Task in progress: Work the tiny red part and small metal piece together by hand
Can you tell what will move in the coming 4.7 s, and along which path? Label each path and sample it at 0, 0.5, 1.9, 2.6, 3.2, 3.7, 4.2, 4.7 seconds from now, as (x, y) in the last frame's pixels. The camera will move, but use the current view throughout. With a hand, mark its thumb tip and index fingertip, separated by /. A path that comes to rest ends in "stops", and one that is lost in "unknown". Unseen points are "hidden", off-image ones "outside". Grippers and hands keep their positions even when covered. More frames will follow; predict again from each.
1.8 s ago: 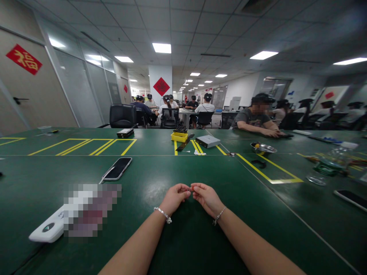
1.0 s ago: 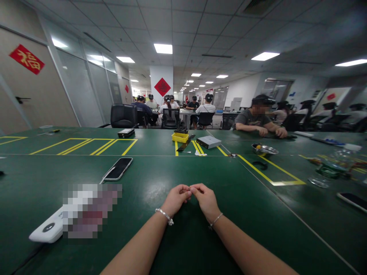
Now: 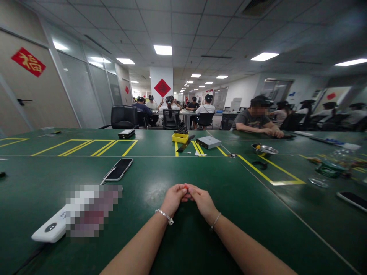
right hand: (190, 188)/(184, 185) (186, 197)/(182, 185) (189, 194)/(187, 189) (191, 197)/(189, 191) (190, 198)/(187, 190) (188, 195)/(187, 192) (186, 198)/(185, 191) (186, 198)/(186, 191)

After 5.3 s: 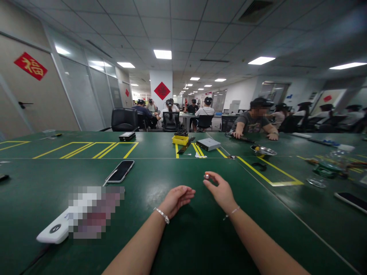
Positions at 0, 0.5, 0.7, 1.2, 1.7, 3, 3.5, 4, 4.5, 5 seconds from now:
tiny red plastic part: (206, 175) (236, 183) (249, 186) (285, 195) (285, 195) (285, 195) (285, 195) (248, 191) (218, 188) (192, 186)
small metal piece: (206, 177) (242, 188) (256, 192) (292, 202) hidden hidden hidden hidden hidden (190, 192)
left hand: (187, 188)/(190, 190) (188, 188)/(189, 190) (191, 192)/(191, 193) (193, 196)/(192, 186) (195, 204)/(197, 195) (194, 200)/(196, 195) (190, 191)/(191, 191) (184, 188)/(186, 187) (187, 191)/(188, 189) (189, 190)/(190, 190)
right hand: (207, 180)/(207, 174) (289, 198)/(297, 200) (287, 198)/(297, 200) (199, 201)/(196, 189) (260, 185)/(268, 182) (224, 186)/(221, 183) (218, 187)/(216, 179) (279, 197)/(276, 196) (254, 184)/(253, 184) (194, 186)/(192, 189)

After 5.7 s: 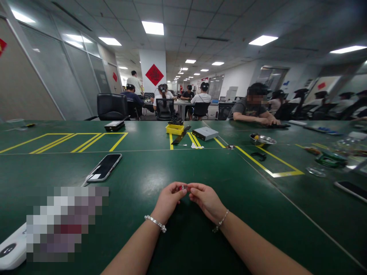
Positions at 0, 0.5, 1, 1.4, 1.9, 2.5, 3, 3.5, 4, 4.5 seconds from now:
left hand: (187, 190)/(187, 187) (185, 188)/(186, 192) (188, 191)/(190, 196) (187, 189)/(188, 195) (188, 188)/(189, 192) (189, 188)/(193, 192) (188, 190)/(192, 194) (187, 189)/(195, 193) (186, 191)/(193, 192) (185, 190)/(189, 190)
right hand: (190, 190)/(189, 187) (191, 188)/(190, 187) (190, 192)/(184, 185) (189, 198)/(182, 181) (186, 200)/(181, 181) (189, 197)/(186, 181) (189, 197)/(187, 182) (189, 197)/(186, 183) (188, 199)/(184, 186) (189, 200)/(184, 187)

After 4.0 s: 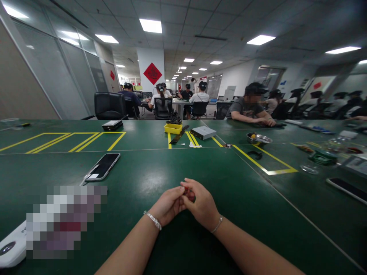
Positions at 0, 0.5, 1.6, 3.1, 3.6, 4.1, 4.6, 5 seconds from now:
left hand: (184, 189)/(190, 189) (183, 187)/(187, 188) (185, 187)/(187, 189) (187, 187)/(187, 194) (188, 187)/(188, 193) (191, 189)/(189, 195) stops
right hand: (186, 196)/(182, 184) (186, 197)/(182, 185) (186, 197)/(182, 189) (186, 195)/(185, 190) (187, 195)/(187, 189) (189, 198)/(189, 193) stops

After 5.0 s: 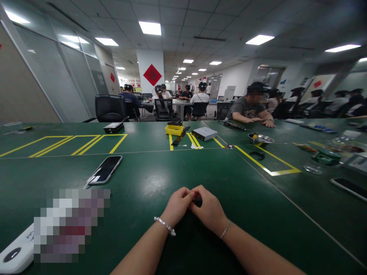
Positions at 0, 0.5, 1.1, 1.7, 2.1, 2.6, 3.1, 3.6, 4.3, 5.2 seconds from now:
tiny red plastic part: hidden hidden (193, 195) (196, 195) (194, 192) (197, 192) (224, 181) (241, 175) hidden hidden
left hand: (195, 193)/(193, 200) (194, 193)/(192, 198) (192, 191)/(192, 196) (190, 189)/(191, 192) (190, 189)/(191, 192) (191, 189)/(190, 193) (190, 190)/(189, 197) (193, 193)/(193, 199) (190, 194)/(192, 193) (194, 202)/(195, 192)
right hand: (192, 200)/(192, 196) (191, 200)/(192, 196) (191, 199)/(192, 193) (189, 199)/(188, 192) (189, 197)/(188, 190) (188, 197)/(188, 192) (189, 197)/(188, 194) (238, 180)/(239, 182) unknown

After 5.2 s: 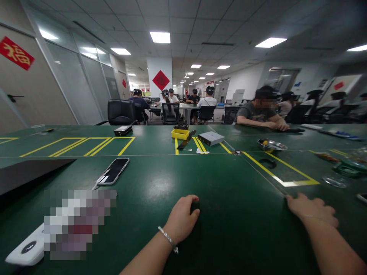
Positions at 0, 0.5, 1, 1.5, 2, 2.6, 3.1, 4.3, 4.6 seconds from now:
tiny red plastic part: hidden hidden hidden hidden (290, 200) hidden hidden (199, 196) (198, 197)
left hand: (198, 210)/(200, 199) (198, 210)/(199, 201) (198, 208)/(200, 200) (198, 209)/(199, 201) (200, 201)/(201, 197) (185, 190)/(188, 190) (182, 188)/(187, 189) (187, 190)/(193, 205) (193, 195)/(195, 201)
right hand: (288, 193)/(299, 196) (295, 199)/(297, 202) unknown

